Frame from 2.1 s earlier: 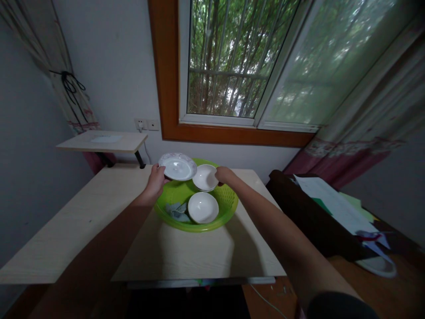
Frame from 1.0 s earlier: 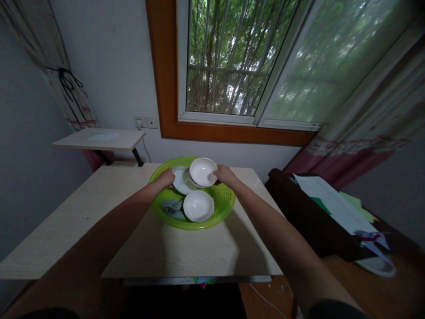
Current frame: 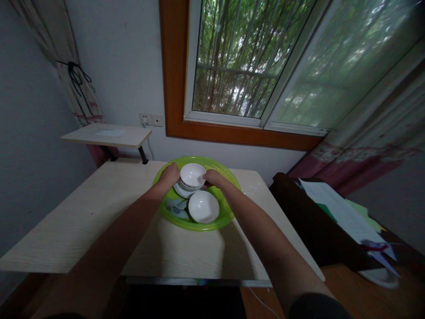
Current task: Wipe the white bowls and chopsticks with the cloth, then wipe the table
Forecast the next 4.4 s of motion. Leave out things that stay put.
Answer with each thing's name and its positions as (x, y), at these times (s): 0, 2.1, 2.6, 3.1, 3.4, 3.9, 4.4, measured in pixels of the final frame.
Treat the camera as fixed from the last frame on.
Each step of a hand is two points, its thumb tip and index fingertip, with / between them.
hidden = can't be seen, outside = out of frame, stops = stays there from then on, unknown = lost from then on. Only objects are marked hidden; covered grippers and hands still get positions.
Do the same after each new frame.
stacked white bowls: (193, 176) (191, 187) stops
white bowl: (204, 207) (195, 174) (192, 177) stops
gray cloth: (177, 207) (177, 207) (177, 207) (177, 207) (177, 207) (179, 209) (221, 198)
left hand: (178, 169)/(179, 170) (182, 163)/(184, 171) (184, 174)/(184, 173) (184, 172)/(185, 174) (183, 172)/(185, 174) (183, 173)/(184, 173) (194, 173)/(195, 174)
right hand: (202, 179)/(202, 182) (207, 176)/(204, 177) (206, 177)/(205, 174) (208, 173)/(210, 183) (203, 205)/(201, 208) (182, 217)/(178, 215) (216, 197)/(214, 194)

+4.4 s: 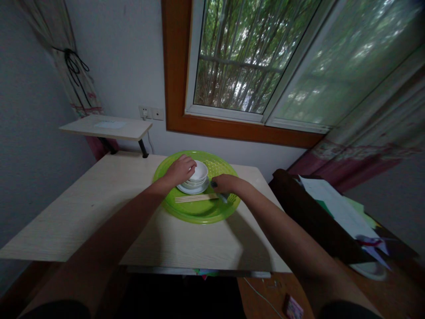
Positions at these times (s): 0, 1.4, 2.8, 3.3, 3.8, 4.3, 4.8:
gray cloth: (221, 192) (207, 186) (202, 179) (208, 175) (210, 164) (206, 165) (218, 163)
pair of wooden chopsticks: (197, 197) (194, 158) (198, 162) (199, 161) (199, 161) (198, 159) (197, 157)
left hand: (194, 167)/(196, 168) (197, 168)/(198, 168) (194, 171)/(193, 172) (188, 165)/(189, 165) (187, 167)/(188, 168) (191, 166)/(190, 167) (189, 163)/(189, 163)
right hand: (216, 191)/(214, 189) (200, 181)/(201, 182) (200, 173)/(200, 167) (211, 167)/(210, 165) (210, 161)/(208, 157) (205, 164)/(203, 161) (220, 154)/(218, 153)

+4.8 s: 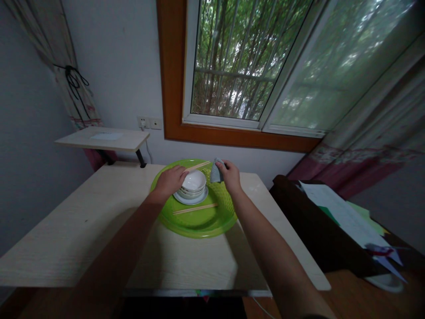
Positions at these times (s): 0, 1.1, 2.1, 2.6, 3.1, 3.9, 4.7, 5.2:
gray cloth: (216, 172) (209, 175) (204, 180) (210, 184) (207, 197) (212, 190) (198, 182) (198, 182)
pair of wooden chopsticks: (193, 168) (205, 169) (207, 168) (204, 179) (202, 197) (198, 178) (191, 174) (192, 174)
left hand: (187, 173)/(186, 173) (192, 178)/(191, 183) (192, 181)/(194, 183) (186, 170)/(191, 167) (189, 177)/(195, 174) (185, 174)/(188, 170) (187, 177)/(185, 178) (188, 176)/(186, 178)
right hand: (217, 163)/(216, 162) (212, 164)/(212, 166) (206, 169)/(205, 171) (204, 172)/(204, 175) (195, 190)/(198, 192) (203, 182)/(204, 184) (195, 181)/(194, 174) (198, 179)/(195, 173)

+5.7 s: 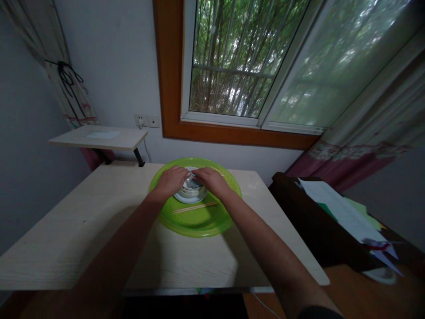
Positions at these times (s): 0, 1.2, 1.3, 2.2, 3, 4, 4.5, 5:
gray cloth: (195, 180) (196, 178) (197, 179) (198, 178) (201, 172) (201, 177) (204, 176) (197, 178)
left hand: (189, 175)/(186, 177) (188, 176)/(187, 177) (186, 174)/(186, 175) (186, 172)/(185, 174) (187, 174)/(185, 175) (186, 172)/(186, 173) (183, 169)/(184, 170) (189, 175)/(190, 176)
right hand: (196, 178)/(191, 173) (198, 178)/(193, 172) (200, 176)/(195, 170) (201, 175)/(196, 169) (199, 172)/(197, 168) (203, 173)/(198, 171) (207, 171)/(203, 168) (197, 176)/(194, 173)

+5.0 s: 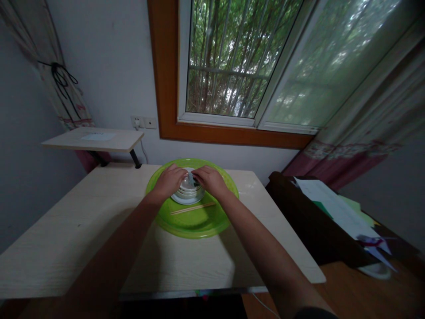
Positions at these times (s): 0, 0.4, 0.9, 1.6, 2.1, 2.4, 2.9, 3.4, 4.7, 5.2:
gray cloth: (194, 179) (202, 178) (199, 179) (204, 177) (196, 179) (207, 183) (196, 181) (192, 177) (197, 185) (209, 178)
left hand: (186, 176)/(187, 177) (176, 167)/(177, 167) (184, 175)/(186, 174) (177, 169)/(177, 170) (185, 177)/(186, 176) (183, 173)/(183, 173) (183, 177)/(184, 177) (186, 178)/(187, 172) (187, 177)/(187, 177) (177, 169)/(179, 168)
right hand: (193, 177)/(191, 174) (203, 171)/(200, 169) (201, 174)/(197, 172) (207, 168)/(203, 167) (193, 178)/(190, 174) (202, 171)/(203, 171) (195, 177)/(194, 175) (193, 179)/(189, 175) (196, 179)/(192, 176) (209, 167)/(208, 165)

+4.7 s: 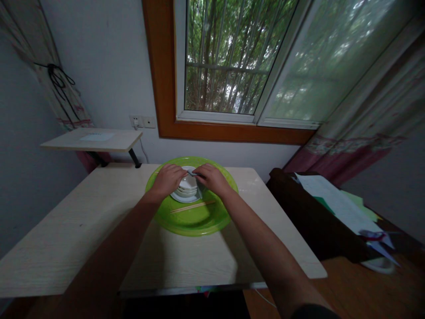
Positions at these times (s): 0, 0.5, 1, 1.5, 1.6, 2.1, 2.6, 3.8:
gray cloth: (197, 183) (209, 176) (203, 183) (201, 182) (201, 183) (206, 182) (205, 177) (200, 184)
left hand: (186, 175)/(186, 176) (176, 168)/(178, 167) (184, 173)/(185, 172) (184, 175)/(186, 174) (185, 176)/(188, 174) (185, 173)/(183, 165) (182, 169)/(181, 171) (171, 162)/(170, 163)
right hand: (195, 177)/(192, 174) (209, 165)/(207, 163) (199, 172)/(197, 168) (198, 172)/(196, 169) (197, 173)/(195, 171) (203, 171)/(199, 168) (204, 168)/(206, 160) (197, 172)/(196, 171)

